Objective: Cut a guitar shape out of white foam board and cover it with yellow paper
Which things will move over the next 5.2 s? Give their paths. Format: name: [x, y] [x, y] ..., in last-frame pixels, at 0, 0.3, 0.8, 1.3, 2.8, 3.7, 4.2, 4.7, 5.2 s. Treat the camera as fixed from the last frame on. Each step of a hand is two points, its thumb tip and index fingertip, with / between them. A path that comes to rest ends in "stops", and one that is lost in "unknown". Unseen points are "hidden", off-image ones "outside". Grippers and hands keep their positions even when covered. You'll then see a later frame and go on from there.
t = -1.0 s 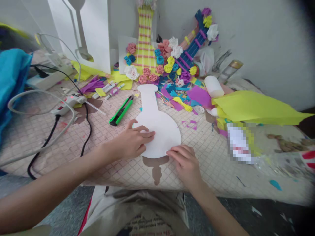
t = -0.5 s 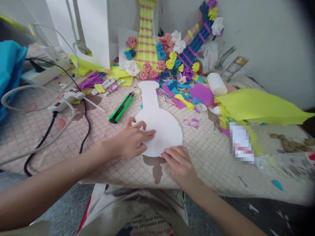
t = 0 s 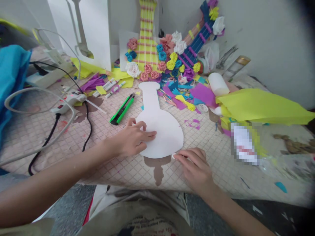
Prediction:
white foam board guitar cutout: [156, 123] [156, 123] [156, 123] [156, 123] [156, 121] [159, 119] [154, 129] [152, 132] [153, 132]
small white wad: [173, 156] [155, 159] [156, 158] [175, 150] [203, 152] [218, 149] [246, 154] [190, 120] [188, 120]
left hand: [144, 143]/[157, 140] [144, 144]/[157, 141] [144, 144]/[156, 141] [144, 145]/[157, 140] [151, 121]/[156, 123] [142, 99]/[164, 100] [140, 142]/[147, 119] [164, 137]/[171, 133] [163, 137]/[171, 133]
right hand: [184, 158]/[173, 158] [161, 159]/[156, 161] [161, 159]/[155, 161] [184, 153]/[173, 153] [206, 157]/[203, 153] [221, 154]/[217, 151] [249, 158]/[245, 154] [194, 121]/[188, 122] [193, 121]/[186, 124]

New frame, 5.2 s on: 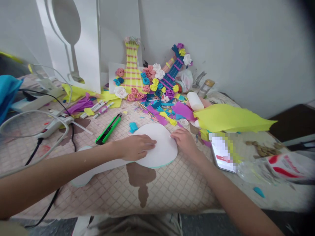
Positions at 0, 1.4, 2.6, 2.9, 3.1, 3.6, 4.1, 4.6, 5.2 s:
small white wad: [171, 135] [170, 161] [149, 168] [157, 168] [160, 167] [165, 162] [153, 167] [145, 171] [145, 170]
left hand: [147, 153]/[155, 149] [145, 155]/[155, 149] [145, 156]/[155, 149] [145, 155]/[155, 148] [145, 155]/[155, 149] [145, 154]/[155, 149] [149, 149]/[155, 150] [149, 147]/[155, 149] [150, 146]/[156, 149]
right hand: [175, 136]/[169, 139] [177, 168]/[166, 162] [157, 169]/[149, 169] [163, 169]/[156, 170] [166, 168]/[157, 170] [174, 165]/[163, 164] [159, 165]/[151, 169] [147, 170]/[145, 175] [151, 166]/[144, 173]

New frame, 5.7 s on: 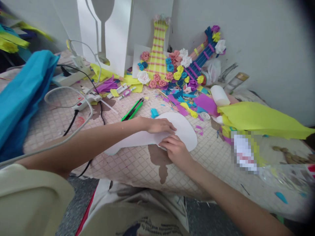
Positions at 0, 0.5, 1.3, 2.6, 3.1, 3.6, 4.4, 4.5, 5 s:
white foam board guitar cutout: [158, 136] [158, 136] [158, 136] [158, 136] [158, 136] [157, 133] [167, 142] stops
small white wad: [159, 145] [151, 145] hidden hidden [157, 148] [187, 158] [163, 138] [159, 137] [155, 134]
left hand: [171, 130]/[175, 135] [171, 132]/[175, 135] [171, 133]/[174, 135] [174, 133]/[176, 133] [166, 126]/[174, 128] [143, 147]/[149, 123] [155, 132]/[159, 127] [154, 132]/[159, 125] [150, 127]/[158, 121]
right hand: [165, 143]/[157, 148] [155, 147]/[149, 148] [147, 145]/[142, 147] [119, 155]/[115, 154] [163, 150]/[156, 150] [191, 166]/[188, 160] [165, 138]/[162, 140] [162, 137]/[157, 141] [159, 135]/[153, 139]

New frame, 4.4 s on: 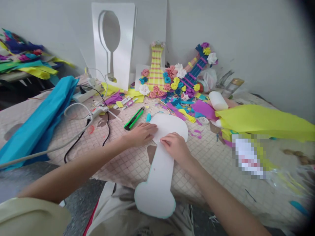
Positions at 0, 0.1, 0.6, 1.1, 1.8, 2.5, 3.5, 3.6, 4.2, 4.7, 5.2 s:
small white wad: [161, 141] [158, 141] [154, 138] [156, 152] [155, 151] [147, 181] [153, 175] [156, 165] [153, 171] [168, 166] [186, 147]
left hand: [153, 136]/[158, 131] [153, 136]/[158, 130] [149, 132]/[157, 126] [148, 131]/[156, 127] [149, 134]/[157, 130] [149, 135]/[158, 131] [149, 135]/[157, 131] [149, 135]/[158, 131] [149, 135]/[158, 130] [152, 135]/[157, 131] [147, 129]/[147, 130]
right hand: [163, 141]/[160, 143] [160, 140]/[156, 144] [158, 138]/[152, 142] [162, 151]/[156, 156] [158, 154]/[153, 161] [148, 185]/[146, 185] [155, 175]/[153, 176] [157, 172]/[154, 174] [156, 173]/[154, 176] [170, 168]/[166, 169] [187, 148]/[186, 148]

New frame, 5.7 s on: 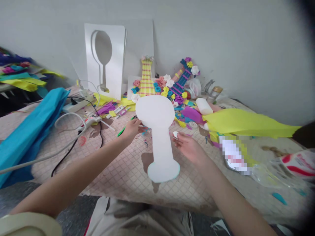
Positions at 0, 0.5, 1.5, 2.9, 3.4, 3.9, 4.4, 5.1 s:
white foam board guitar cutout: [160, 129] [154, 133] stops
small white wad: [176, 134] [156, 143] [153, 142] [150, 148] [150, 146] [163, 146] [171, 161] [172, 162]
left hand: [143, 121]/[145, 123] [141, 132]/[139, 123] [151, 145]/[153, 145] [146, 137]/[151, 141] [147, 137]/[150, 140] [151, 140]/[157, 142] [154, 151]/[158, 151] [154, 150]/[158, 151]
right hand: [176, 135]/[174, 136] [157, 143]/[156, 143] [154, 142]/[154, 143] [153, 148]/[150, 152] [152, 148]/[150, 153] [165, 144]/[162, 149] [174, 159]/[168, 165] [176, 161]/[169, 167]

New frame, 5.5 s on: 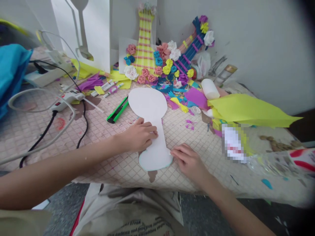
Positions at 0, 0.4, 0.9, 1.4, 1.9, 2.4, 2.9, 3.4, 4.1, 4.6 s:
small white wad: [171, 152] [168, 161] [171, 161] [154, 168] [153, 170] [149, 171] [144, 147] [141, 152] [140, 157] [147, 176]
right hand: [176, 155]/[168, 158] [174, 161]/[167, 164] [172, 165]/[165, 167] [161, 168]/[156, 173] [156, 170]/[151, 176] [156, 168]/[148, 175] [147, 148]/[145, 153] [147, 149]/[141, 155] [147, 158]/[142, 165] [152, 171]/[150, 182]

